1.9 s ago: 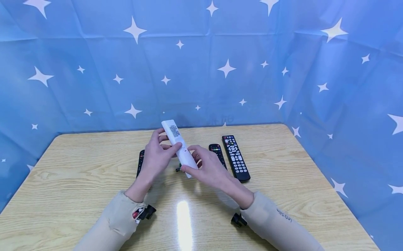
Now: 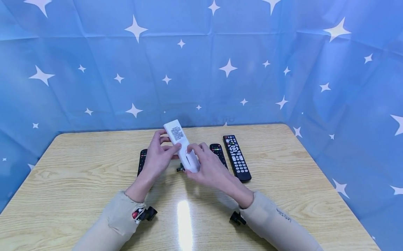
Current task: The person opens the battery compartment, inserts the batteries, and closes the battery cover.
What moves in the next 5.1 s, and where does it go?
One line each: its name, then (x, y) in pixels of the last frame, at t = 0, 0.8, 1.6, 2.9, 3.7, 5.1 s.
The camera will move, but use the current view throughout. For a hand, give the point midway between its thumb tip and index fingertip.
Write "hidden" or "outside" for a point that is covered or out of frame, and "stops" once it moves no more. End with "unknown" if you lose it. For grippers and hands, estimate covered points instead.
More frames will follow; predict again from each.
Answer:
white remote control: (181, 146) (181, 149) (178, 149) (169, 148) stops
white battery cover: (192, 160) (193, 160) (196, 156) (199, 180) stops
left hand: (180, 137) (179, 138) (176, 138) (167, 136) stops
right hand: (191, 163) (194, 160) (198, 156) (203, 184) (199, 172) (199, 170)

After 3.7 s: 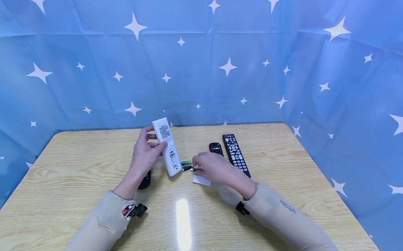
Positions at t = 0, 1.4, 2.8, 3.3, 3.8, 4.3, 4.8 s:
white remote control: (167, 147) (169, 149) (172, 150) (175, 151) (177, 151) stops
black battery: (197, 169) (194, 167) (187, 161) (183, 165) stops
left hand: (166, 135) (167, 136) (171, 137) (174, 138) (176, 138) stops
right hand: (199, 171) (198, 169) (191, 162) (188, 162) (187, 163) (186, 160) (189, 153)

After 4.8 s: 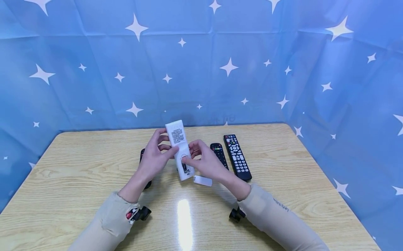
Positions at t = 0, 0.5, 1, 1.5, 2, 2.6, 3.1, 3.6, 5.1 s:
white remote control: (180, 151) (180, 151) (182, 151) (181, 152) (181, 152) (176, 152) stops
black battery: (184, 167) (185, 167) (186, 169) (184, 169) (183, 169) (179, 168) (174, 168) (173, 169) (178, 167)
left hand: (180, 138) (179, 139) (182, 139) (181, 139) (180, 139) (176, 139) (172, 140) stops
right hand: (190, 153) (189, 154) (189, 155) (189, 157) (188, 157) (195, 158) (197, 167) (197, 170) (199, 164)

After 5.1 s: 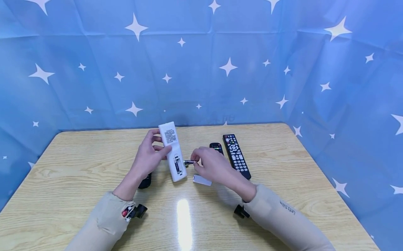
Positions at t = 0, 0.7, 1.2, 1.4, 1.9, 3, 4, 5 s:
black battery: (190, 162) (186, 164) (184, 164) (183, 164) (182, 166) (180, 167) stops
right hand: (198, 164) (193, 168) (189, 168) (188, 168) (188, 168) (185, 159) (194, 162) (200, 179)

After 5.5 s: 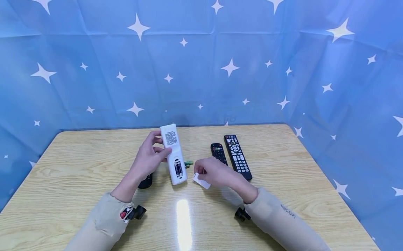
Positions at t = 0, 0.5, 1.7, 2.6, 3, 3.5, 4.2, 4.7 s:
white remote control: (174, 154) (175, 154) (179, 156) stops
white battery cover: (201, 181) (198, 180) (186, 171) (186, 171) (186, 171) (186, 170) (187, 170) (188, 166)
left hand: (173, 141) (174, 141) (179, 142) stops
right hand: (201, 176) (200, 174) (192, 166) (191, 166) (193, 162) (193, 159) (194, 160) (190, 163)

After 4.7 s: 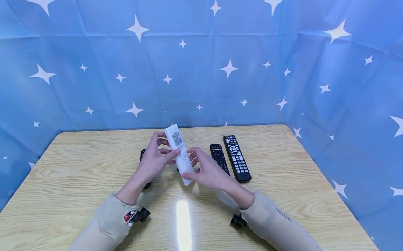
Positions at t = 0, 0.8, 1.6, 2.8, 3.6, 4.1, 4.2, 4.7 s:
white remote control: (180, 155) (180, 155) (176, 156) (167, 161) (166, 165) stops
left hand: (179, 143) (181, 142) (178, 143) (173, 148) (175, 157) (174, 155) (172, 155) (157, 151)
right hand: (189, 163) (188, 163) (190, 164) (193, 167) (193, 169) (193, 172) stops

